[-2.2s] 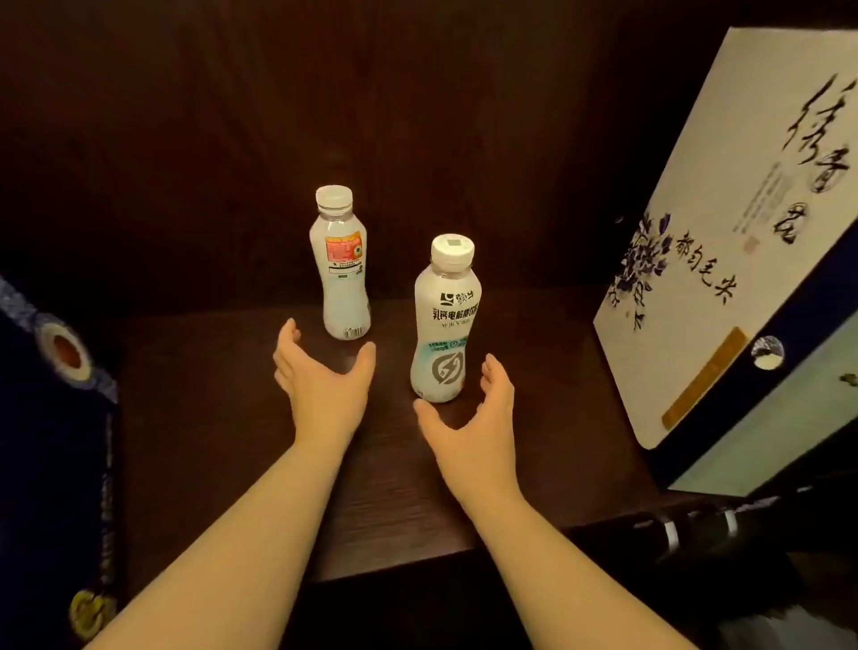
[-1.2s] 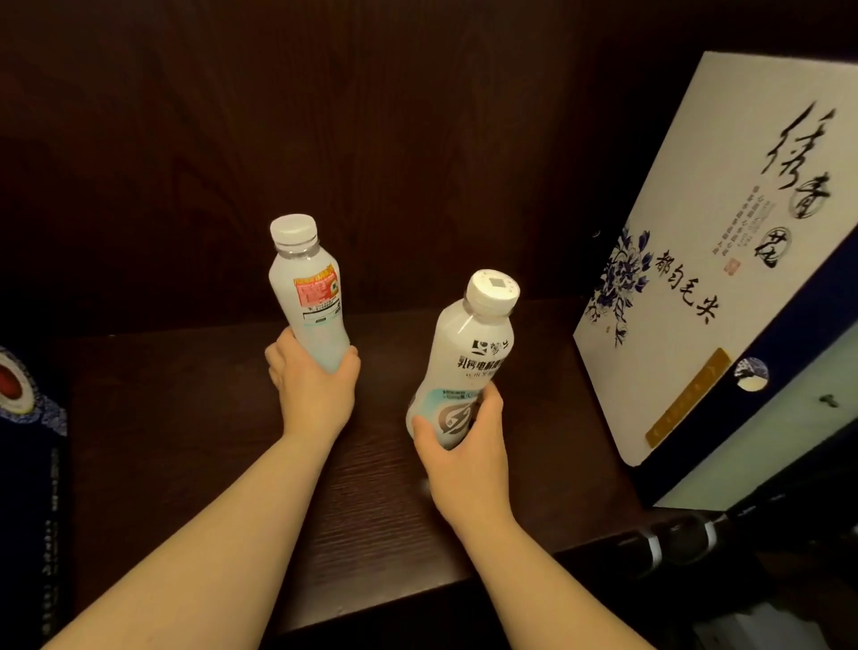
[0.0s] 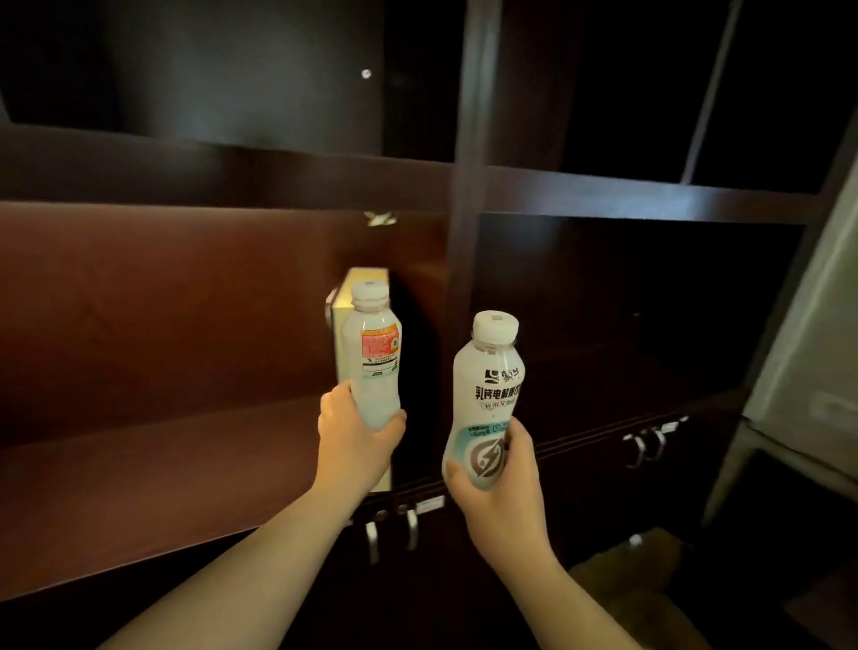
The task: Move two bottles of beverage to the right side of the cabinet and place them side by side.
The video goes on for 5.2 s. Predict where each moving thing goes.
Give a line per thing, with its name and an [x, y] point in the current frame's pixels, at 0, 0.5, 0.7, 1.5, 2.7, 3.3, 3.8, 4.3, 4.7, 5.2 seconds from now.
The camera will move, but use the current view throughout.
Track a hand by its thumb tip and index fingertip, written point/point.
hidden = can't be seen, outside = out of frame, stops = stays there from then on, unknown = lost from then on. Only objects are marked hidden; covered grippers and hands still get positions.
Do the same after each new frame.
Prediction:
white beverage bottle: [373, 359] [547, 345] [564, 332] [570, 357] [578, 363] [578, 366] [579, 366] [587, 367] [594, 371] [604, 375]
white beverage bottle: [485, 402] [673, 371] [671, 354] [623, 360] [617, 375] stops
left hand: [401, 414]/[379, 400] [568, 394]/[531, 368] [583, 373]/[549, 352] [581, 385]/[563, 377] [590, 391]/[552, 365] [587, 395]/[565, 374] [588, 399]/[567, 378] [595, 399]/[578, 379] [606, 404]/[582, 386] [617, 410]/[587, 388]
right hand: [444, 472]/[480, 417] [626, 426]/[666, 386] [634, 399]/[669, 363] [605, 391]/[623, 366] [608, 402]/[619, 382] [607, 403]/[619, 383] [606, 403]/[619, 383] [606, 403]/[619, 383] [608, 402]/[617, 381] [614, 404]/[618, 378]

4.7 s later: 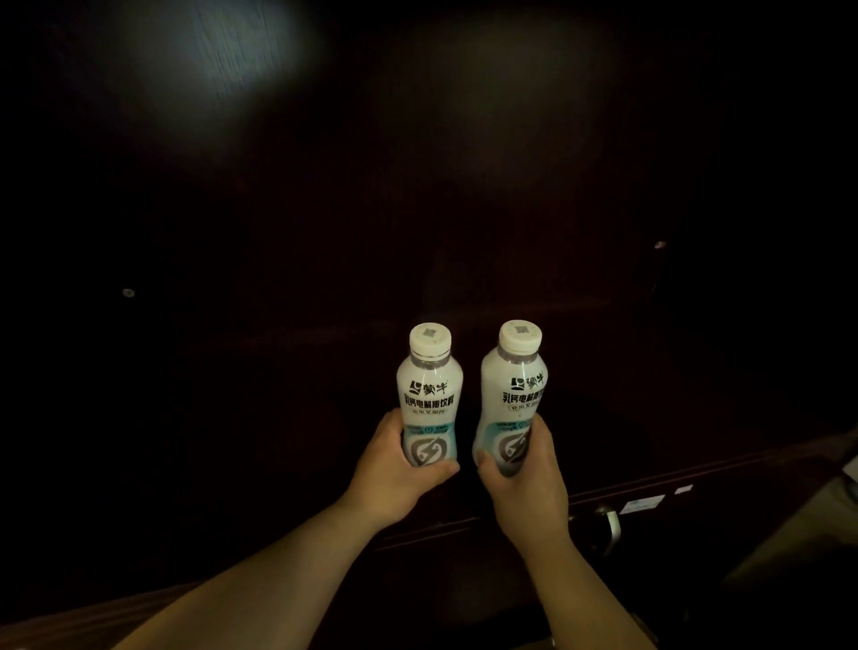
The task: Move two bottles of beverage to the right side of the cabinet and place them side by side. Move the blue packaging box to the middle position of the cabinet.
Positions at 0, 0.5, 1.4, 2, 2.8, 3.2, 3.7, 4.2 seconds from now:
white beverage bottle: [429, 399] [451, 412] [459, 416] [460, 415] [461, 415] [460, 415] [462, 426] [462, 426]
white beverage bottle: [511, 398] [516, 400] [520, 405] [522, 405] [523, 406] [522, 406] [528, 419] [528, 419]
left hand: [457, 470]/[428, 415] [480, 489]/[439, 419] [469, 492]/[448, 429] [466, 493]/[443, 426] [473, 497]/[440, 425] [475, 495]/[439, 422] [395, 505]/[357, 437] unknown
right hand: [477, 458]/[514, 410] [483, 468]/[516, 406] [492, 474]/[525, 421] [493, 480]/[522, 423] [490, 482]/[525, 423] [489, 478]/[531, 414] [498, 489]/[580, 446] outside

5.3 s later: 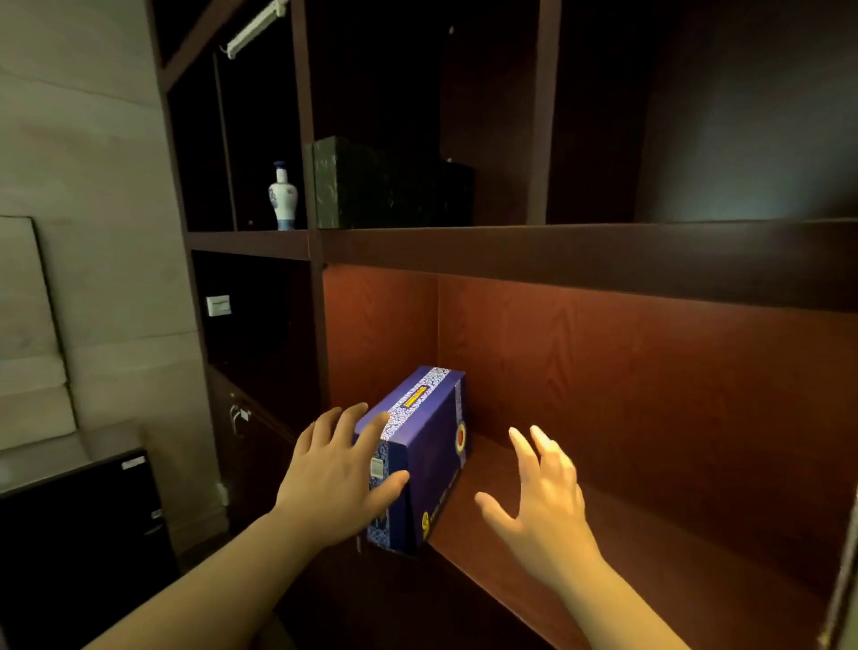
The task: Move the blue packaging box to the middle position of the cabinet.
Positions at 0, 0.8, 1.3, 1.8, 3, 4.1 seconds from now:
blue packaging box: [418, 456] [415, 458] [451, 460] [482, 475] [473, 471] [462, 475]
left hand: [406, 471]/[383, 411] [418, 415]/[411, 394] [453, 429]/[463, 395] [465, 445]/[495, 404] [420, 408]/[416, 399] [406, 398]/[415, 404]
right hand: [478, 490]/[512, 426] [426, 464]/[433, 446] [434, 472]/[448, 459] [449, 482]/[474, 465] [561, 456]/[576, 463] [555, 472]/[564, 470]

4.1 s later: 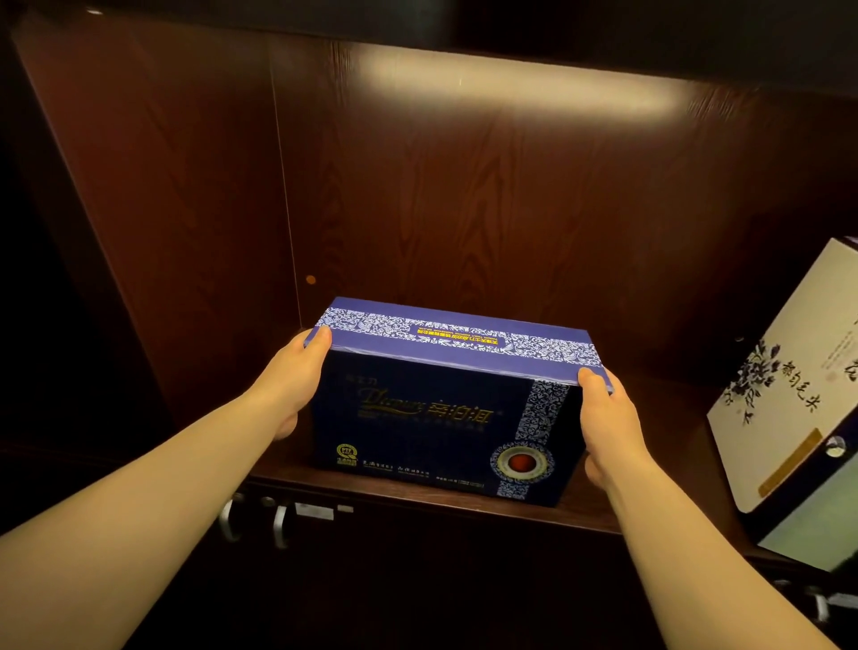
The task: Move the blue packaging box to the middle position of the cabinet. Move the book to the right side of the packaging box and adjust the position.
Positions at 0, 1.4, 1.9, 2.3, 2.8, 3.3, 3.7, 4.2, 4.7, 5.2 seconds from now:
white and blue book-shaped box: [798, 409] [798, 409] [798, 409] [798, 409] [768, 400] [782, 408] [749, 410] [711, 398] [704, 395] [702, 392]
left hand: [323, 325]/[333, 329] [357, 333]/[355, 300] [578, 317]/[564, 297] [799, 271]/[756, 254] [827, 249]/[807, 261] [779, 241]/[759, 258] [736, 252]/[712, 270] [752, 317]/[679, 253] [749, 331]/[689, 264] [739, 330]/[681, 262]
right hand: [585, 370]/[580, 363] [576, 375]/[580, 372] [703, 383]/[739, 362] outside unknown

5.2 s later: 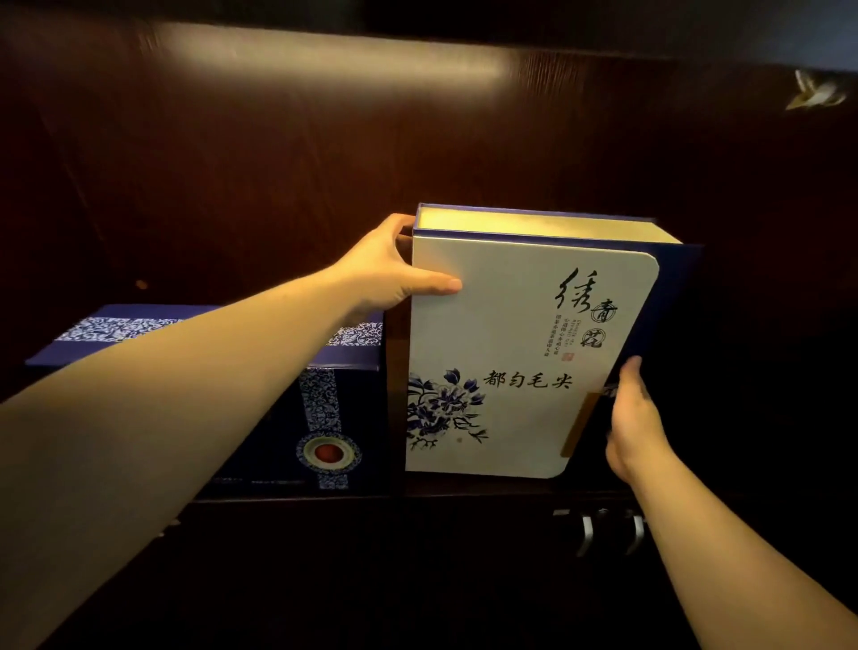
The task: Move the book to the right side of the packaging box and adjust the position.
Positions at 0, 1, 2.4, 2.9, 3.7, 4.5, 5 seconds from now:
blue packaging box: [228, 409] [228, 409] [238, 404] [267, 400] [272, 405] [279, 405] [263, 404]
white and blue book-shaped box: [534, 348] [525, 352] [525, 351] [556, 352] [553, 349] stops
left hand: [462, 286]/[432, 225] [271, 306]/[232, 281] [294, 387]/[319, 297] [325, 386]/[351, 297] [339, 386]/[344, 295] [179, 342]/[136, 325] [409, 326]/[373, 260]
right hand: [632, 354]/[615, 361] [619, 354]/[598, 364] [613, 361]/[588, 365] [642, 362]/[611, 365] [635, 369]/[622, 371] [649, 317]/[715, 307] [486, 273]/[508, 230]

